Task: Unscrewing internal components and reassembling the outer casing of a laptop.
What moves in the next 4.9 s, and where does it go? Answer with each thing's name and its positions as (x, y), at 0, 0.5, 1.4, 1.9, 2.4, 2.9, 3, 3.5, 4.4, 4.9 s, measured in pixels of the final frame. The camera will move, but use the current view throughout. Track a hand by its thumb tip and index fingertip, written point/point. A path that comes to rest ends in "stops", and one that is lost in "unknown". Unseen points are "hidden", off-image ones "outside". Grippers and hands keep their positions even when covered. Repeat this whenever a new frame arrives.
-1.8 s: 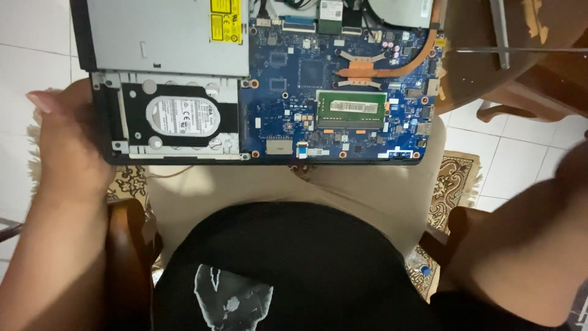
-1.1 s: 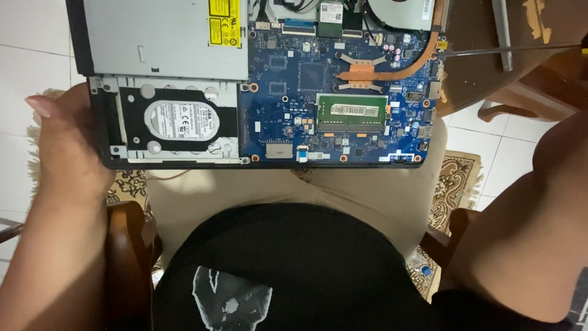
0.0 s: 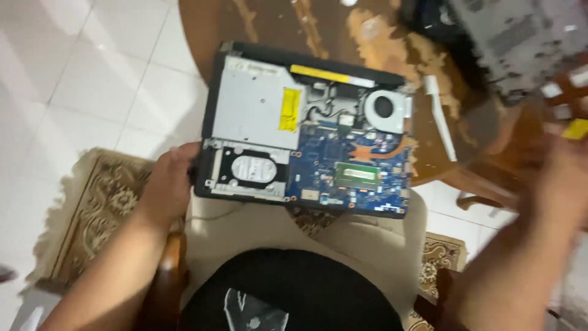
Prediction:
black laptop: (306, 133) (303, 130) (303, 131) (301, 132) (309, 155) (312, 154) (312, 154) (315, 154) (309, 144) (309, 139)
black laptop bottom cover: (519, 39) (521, 25) (532, 27) outside outside (336, 210) (325, 192) (317, 175) (307, 149) (306, 143)
screwdriver with yellow and black handle: (574, 131) (510, 133) (503, 136) (553, 246) (574, 268) outside (580, 298) (441, 246) (411, 212) (405, 209)
left hand: (186, 146)/(229, 158) (192, 148)/(215, 146) (182, 140)/(223, 150) (171, 141)/(208, 144) (103, 160)/(179, 118) (159, 190)/(207, 133) (183, 169)/(205, 118) (209, 148)/(214, 125) (223, 119)/(208, 84) (227, 116)/(208, 76)
right hand: (531, 150)/(550, 134) (540, 85)/(533, 100) (534, 93)/(540, 101) outside outside (446, 259)/(441, 250) (427, 256)/(429, 238) (390, 255)/(459, 190) (369, 223)/(420, 168) (366, 219)/(416, 164)

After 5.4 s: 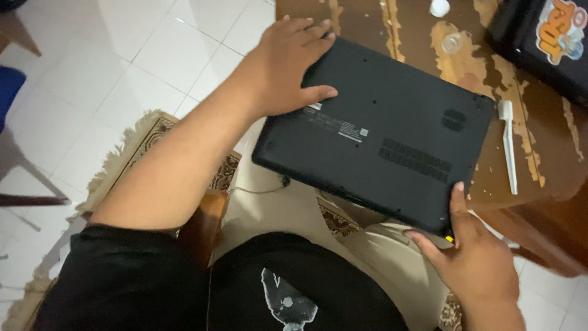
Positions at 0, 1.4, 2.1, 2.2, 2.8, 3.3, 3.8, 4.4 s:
screwdriver with yellow and black handle: (451, 239) (444, 243) (469, 241) (470, 242) (470, 250) (481, 256) (475, 255) (456, 259)
left hand: (333, 92)/(333, 35) (312, 184)/(355, 146) (275, 177)/(274, 105) (276, 178)/(274, 108) (277, 182)/(271, 105) (276, 176)/(270, 104) (269, 168)/(266, 116) (276, 152)/(285, 139)
right hand: (416, 237)/(460, 185) (431, 227)/(441, 196) (427, 239)/(467, 188) (435, 238)/(469, 191) (437, 239)/(471, 198) (439, 241)/(473, 203) (444, 235)/(466, 207) (458, 226)/(451, 237)

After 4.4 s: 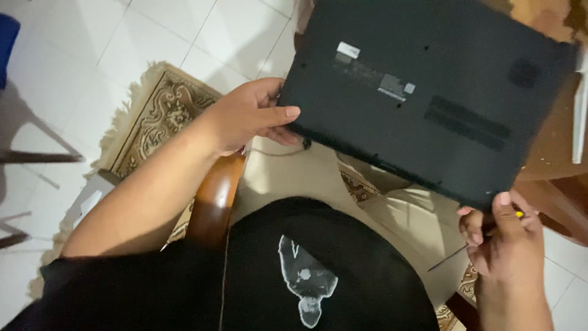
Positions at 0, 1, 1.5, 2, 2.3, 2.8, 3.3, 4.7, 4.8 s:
black laptop: (424, 92) (421, 42) (412, 54) (406, 48) (401, 49) (408, 61) (395, 70) (395, 78) (395, 78)
black laptop bottom cover: (424, 92) (421, 42) (412, 54) (406, 48) (401, 49) (408, 61) (395, 70) (395, 78) (395, 78)
screwdriver with yellow and black handle: (492, 230) (543, 130) (528, 145) (485, 176) (451, 186) (446, 197) (453, 189) (447, 201) (447, 206)
left hand: (299, 109)/(307, 94) outside unknown
right hand: (499, 196)/(487, 206) (518, 112)/(551, 79) (487, 137)/(532, 95) (443, 176)/(488, 116) (414, 187)/(456, 129) (411, 202)/(428, 148) (425, 191)/(441, 134) (415, 196)/(436, 147) (417, 194)/(437, 153)

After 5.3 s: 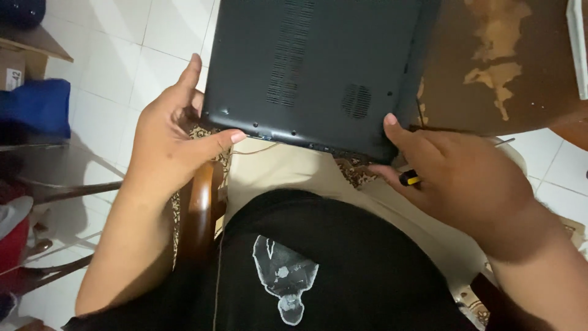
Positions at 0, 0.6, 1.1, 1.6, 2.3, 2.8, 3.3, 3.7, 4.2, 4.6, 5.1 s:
black laptop: (317, 51) (322, 50) (319, 47) (325, 52) (327, 56) (329, 56) (330, 63) (346, 79) (341, 94) (340, 93) (351, 87)
black laptop bottom cover: (317, 51) (322, 50) (319, 47) (325, 52) (327, 56) (329, 56) (330, 63) (346, 79) (341, 94) (340, 93) (351, 87)
screwdriver with yellow and black handle: (413, 178) (402, 174) (404, 162) (414, 165) (410, 169) (406, 202) (413, 209) (435, 228) (437, 218) (439, 210) (437, 212)
left hand: (239, 136)/(201, 63) (252, 147)/(210, 67) (249, 145)/(208, 66) (254, 145)/(222, 75) (238, 116)/(254, 102) (248, 111)/(263, 98) (242, 105)/(253, 98) (265, 97)/(257, 93) outside outside outside
right hand: (382, 172)/(392, 124) (377, 170)/(393, 125) (371, 170)/(393, 96) (378, 170)/(398, 98) (378, 159)/(404, 95) (409, 150)/(390, 151) (401, 173)/(394, 188) (425, 189)/(417, 205) (410, 194)/(410, 212) (407, 196)/(408, 218) (402, 205)/(401, 221)

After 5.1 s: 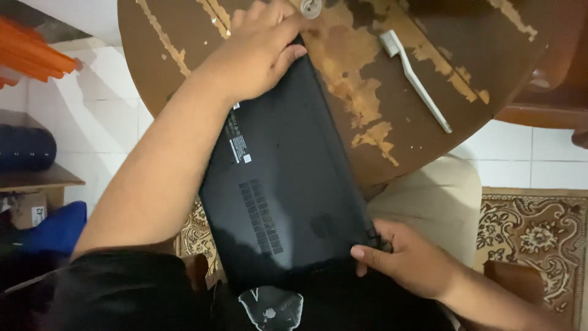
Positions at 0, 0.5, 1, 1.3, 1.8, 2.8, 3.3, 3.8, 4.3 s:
black laptop: (271, 167) (273, 168) (272, 166) (270, 173) (259, 176) (247, 168) (233, 151) (267, 144) (251, 151)
black laptop bottom cover: (271, 167) (273, 168) (272, 166) (270, 173) (259, 176) (247, 168) (233, 151) (267, 144) (251, 151)
screwdriver with yellow and black handle: (386, 246) (388, 240) (382, 253) (379, 259) (412, 207) (365, 105) (377, 174) (388, 237) (385, 248)
left hand: (301, 46)/(315, 22) (318, 124)/(307, 82) (343, 282)/(338, 181) (324, 249)/(335, 215) (243, 264)/(271, 262) (164, 206)/(183, 191) (157, 124)/(134, 87) (214, 134)/(186, 113) (325, 208)/(338, 190)
right hand: (352, 249)/(359, 262) (356, 238)/(360, 257) (363, 236)/(366, 255) (351, 254)/(359, 275) (375, 193)/(385, 154) (280, 118)/(298, 64) (333, 205)/(328, 169) (365, 216)/(362, 196) (360, 220)/(363, 209)

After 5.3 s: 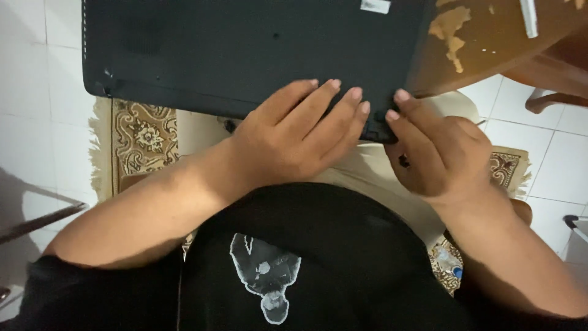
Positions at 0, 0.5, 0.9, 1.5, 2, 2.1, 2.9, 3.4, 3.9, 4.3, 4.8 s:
black laptop: (257, 44) outside outside outside outside (222, 16) (251, 53) (248, 46) (242, 38) (231, 51) (238, 59)
black laptop bottom cover: (257, 44) outside outside outside outside (222, 5) (251, 53) (248, 46) (242, 38) (231, 51) (238, 59)
screwdriver with yellow and black handle: (405, 161) (499, 169) (551, 167) (540, 171) (451, 119) (433, 147) (456, 106) (434, 106) (385, 118) (381, 141) (342, 148)
left hand: (356, 111)/(364, 110) (418, 139)/(425, 129) unknown
right hand: (393, 127)/(395, 114) (462, 122)/(460, 92) (464, 109)/(504, 64) (503, 136)/(528, 70) (452, 89)/(439, 53) (428, 102)/(413, 84) (357, 114)/(350, 119) (352, 123)/(326, 124) (369, 117)/(368, 52) (348, 132)/(347, 83) (301, 135)/(315, 85)

